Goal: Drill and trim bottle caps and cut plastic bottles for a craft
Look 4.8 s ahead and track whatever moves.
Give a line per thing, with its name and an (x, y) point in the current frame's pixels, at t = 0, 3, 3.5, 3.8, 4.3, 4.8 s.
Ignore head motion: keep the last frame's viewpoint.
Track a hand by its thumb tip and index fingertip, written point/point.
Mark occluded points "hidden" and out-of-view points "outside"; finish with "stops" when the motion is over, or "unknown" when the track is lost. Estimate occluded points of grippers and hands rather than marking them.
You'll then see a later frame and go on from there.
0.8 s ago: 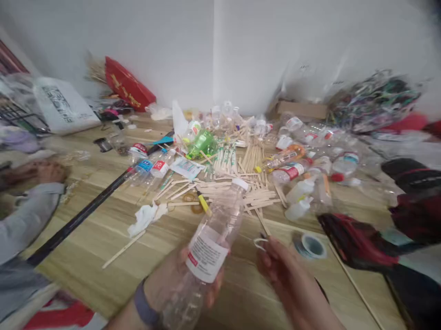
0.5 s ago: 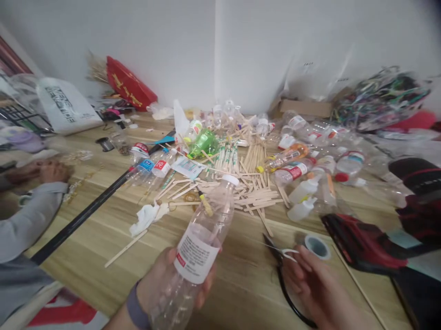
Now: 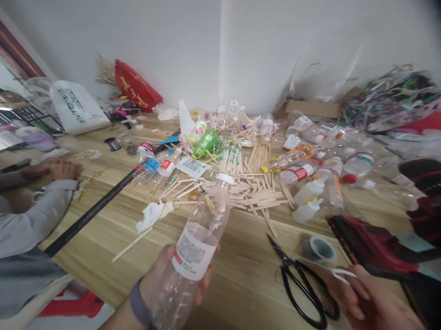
clear plastic bottle with white cap, white-red label and skewer through it: (194, 252) (198, 251) (174, 228) (169, 227) (220, 263) (212, 248)
white plastic pull ring on a string: (343, 275) (299, 245) (289, 242) (283, 240) (272, 237) (269, 240)
left hand: (177, 243)/(213, 252) (183, 249)/(206, 268) (158, 224)/(192, 223) (152, 226)/(184, 222) (199, 242)/(233, 286) (197, 233)/(234, 235)
right hand: (343, 260)/(345, 294) (284, 247)/(274, 259) unknown

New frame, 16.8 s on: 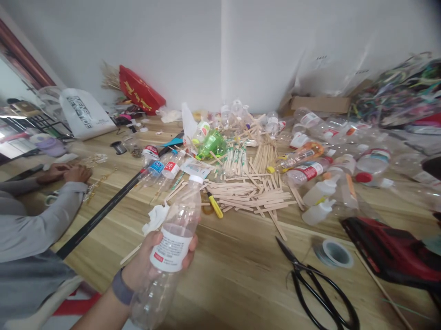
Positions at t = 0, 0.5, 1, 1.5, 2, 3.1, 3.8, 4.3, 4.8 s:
clear plastic bottle with white cap, white-red label and skewer through it: (171, 248) (200, 267) (208, 275) (195, 274) (198, 281) (204, 279) (197, 276) (177, 267) (194, 272)
white plastic pull ring on a string: (310, 273) (313, 276) (263, 261) (286, 267) (320, 295) (335, 299) hidden hidden hidden
left hand: (163, 237)/(197, 222) (191, 253)/(223, 241) (204, 262)/(231, 249) (186, 256)/(224, 243) (187, 264)/(229, 253) (196, 259)/(226, 259) (192, 260)/(223, 259) (166, 249)/(207, 236) (183, 252)/(224, 243)

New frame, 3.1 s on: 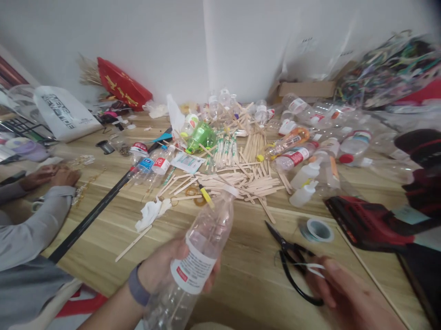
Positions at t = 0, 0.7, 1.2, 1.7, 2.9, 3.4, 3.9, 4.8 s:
clear plastic bottle with white cap, white-red label and skewer through it: (193, 265) (186, 264) (166, 258) (182, 260) (213, 271) (211, 266) (210, 261) (203, 249)
white plastic pull ring on a string: (316, 270) hidden hidden hidden (258, 240) (256, 242) (251, 244) (254, 240)
left hand: (184, 248)/(214, 245) (180, 249)/(212, 245) (153, 241)/(196, 226) (171, 242)/(212, 230) (205, 255)/(245, 239) (206, 250)/(243, 237) (204, 238)/(240, 245) (192, 218)/(228, 228)
right hand: (321, 258)/(323, 294) (289, 253)/(286, 268) unknown

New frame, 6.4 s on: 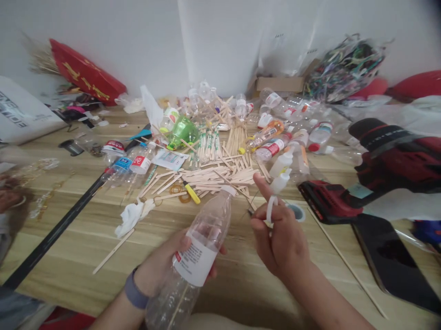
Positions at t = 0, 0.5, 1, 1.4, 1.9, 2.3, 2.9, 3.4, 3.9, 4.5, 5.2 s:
clear plastic bottle with white cap, white-red label and skewer through it: (195, 259) (197, 258) (183, 246) (186, 247) (186, 243) (182, 242) (175, 243) (173, 233) (186, 227) (201, 221) (197, 220)
white plastic pull ring on a string: (271, 212) (247, 222) (255, 219) (250, 218) (241, 230) (256, 235) (292, 237) (254, 246) (264, 236) (227, 262) (226, 267)
left hand: (190, 237)/(216, 233) (197, 235)/(218, 236) (180, 224)/(203, 224) (184, 226)/(208, 222) (185, 224)/(207, 222) (181, 222)/(203, 220) (173, 224)/(196, 223) (163, 212)/(199, 205) (180, 207)/(202, 207) (197, 211)/(202, 196) (192, 211)/(202, 195)
right hand: (252, 216)/(251, 223) (233, 225)/(230, 221) (245, 218)/(255, 232) (237, 222)/(229, 214) (226, 235)/(221, 243) (241, 238)/(241, 252) (273, 237)/(277, 255) (244, 248)/(251, 267) (250, 241)/(245, 239) (211, 270)/(215, 295) (215, 290)/(221, 292)

